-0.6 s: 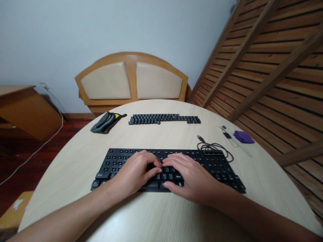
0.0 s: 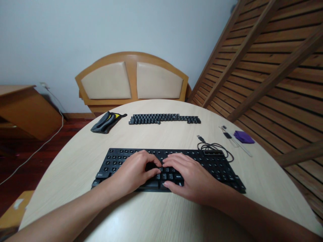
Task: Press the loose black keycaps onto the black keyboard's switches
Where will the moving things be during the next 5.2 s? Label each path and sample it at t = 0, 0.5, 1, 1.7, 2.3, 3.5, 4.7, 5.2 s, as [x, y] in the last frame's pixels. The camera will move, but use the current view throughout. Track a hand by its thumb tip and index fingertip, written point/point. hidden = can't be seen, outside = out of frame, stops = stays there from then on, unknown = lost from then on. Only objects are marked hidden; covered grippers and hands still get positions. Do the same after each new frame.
left hand: [158, 170]/[161, 167] [159, 170]/[161, 167] [160, 170]/[161, 168] [161, 170]/[161, 168] [160, 170]/[162, 170] [160, 169]/[162, 171] [156, 138]/[158, 136] [157, 127]/[159, 128]
right hand: [167, 183]/[163, 168] [166, 187]/[163, 169] [165, 188]/[163, 168] stops

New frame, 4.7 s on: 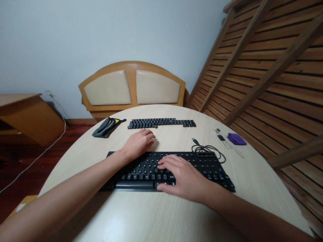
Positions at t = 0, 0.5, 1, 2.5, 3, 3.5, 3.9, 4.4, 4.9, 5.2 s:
small black keycap: [156, 127] [157, 126] [156, 129] [149, 167] [150, 168] [149, 168] [149, 166] [149, 167] stops
left hand: [152, 141]/[154, 140] [154, 131]/[156, 132] [155, 134]/[156, 136] [148, 171]/[152, 166] [149, 171]/[153, 168] [146, 170]/[153, 168] [148, 168]/[153, 165] [148, 169]/[152, 167] stops
right hand: [158, 188]/[157, 170] [158, 189]/[157, 170] [158, 189]/[158, 170] [159, 188]/[158, 169] [160, 187]/[158, 169] [159, 188]/[158, 170] [159, 188]/[157, 170] [159, 188]/[158, 170] [160, 187]/[156, 162] [160, 189]/[159, 156]

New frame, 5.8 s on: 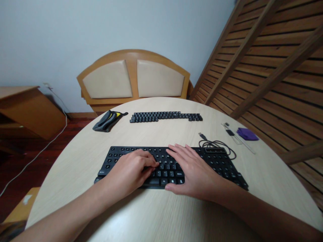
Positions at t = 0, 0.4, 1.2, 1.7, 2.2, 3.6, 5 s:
left hand: [152, 167]/[158, 168] [153, 167]/[159, 168] [153, 166]/[157, 166] [153, 167]/[158, 167] [153, 166]/[158, 168] [154, 165]/[156, 168] [150, 150]/[150, 151]

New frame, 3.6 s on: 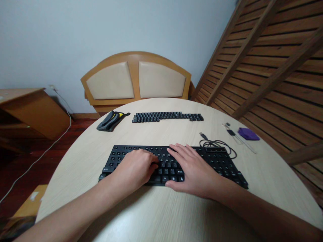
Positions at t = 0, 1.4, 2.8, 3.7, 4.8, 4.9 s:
wide black keycap: [135, 122] [135, 122] [126, 129] [119, 157] [126, 157] [126, 157]
left hand: [155, 164]/[157, 167] [151, 149]/[151, 150] [125, 132]/[127, 130] [118, 157]/[121, 157] [125, 157]/[129, 157] [125, 157]/[129, 157]
right hand: [168, 184]/[167, 150] [169, 182]/[168, 149] [175, 180]/[172, 148] [176, 181]/[172, 147] [184, 175]/[178, 145] [184, 176]/[178, 145]

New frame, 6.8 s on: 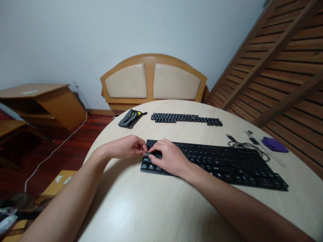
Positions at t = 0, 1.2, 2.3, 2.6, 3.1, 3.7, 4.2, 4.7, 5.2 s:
small black keycap: [175, 122] [175, 122] [176, 122] [176, 123] [185, 143] [188, 157] [188, 155] [187, 157] [187, 159]
left hand: [145, 154]/[145, 156] [145, 154]/[147, 157] [171, 174]/[176, 148] [171, 174]/[176, 148] [169, 176]/[176, 149] [175, 178]/[180, 159] unknown
right hand: [150, 156]/[149, 154] [150, 156]/[149, 155] [177, 127]/[175, 119] [177, 126]/[176, 123] [185, 145]/[182, 143] [188, 159]/[185, 156] [188, 156]/[186, 158] [187, 158]/[186, 159] [188, 160]/[185, 158]

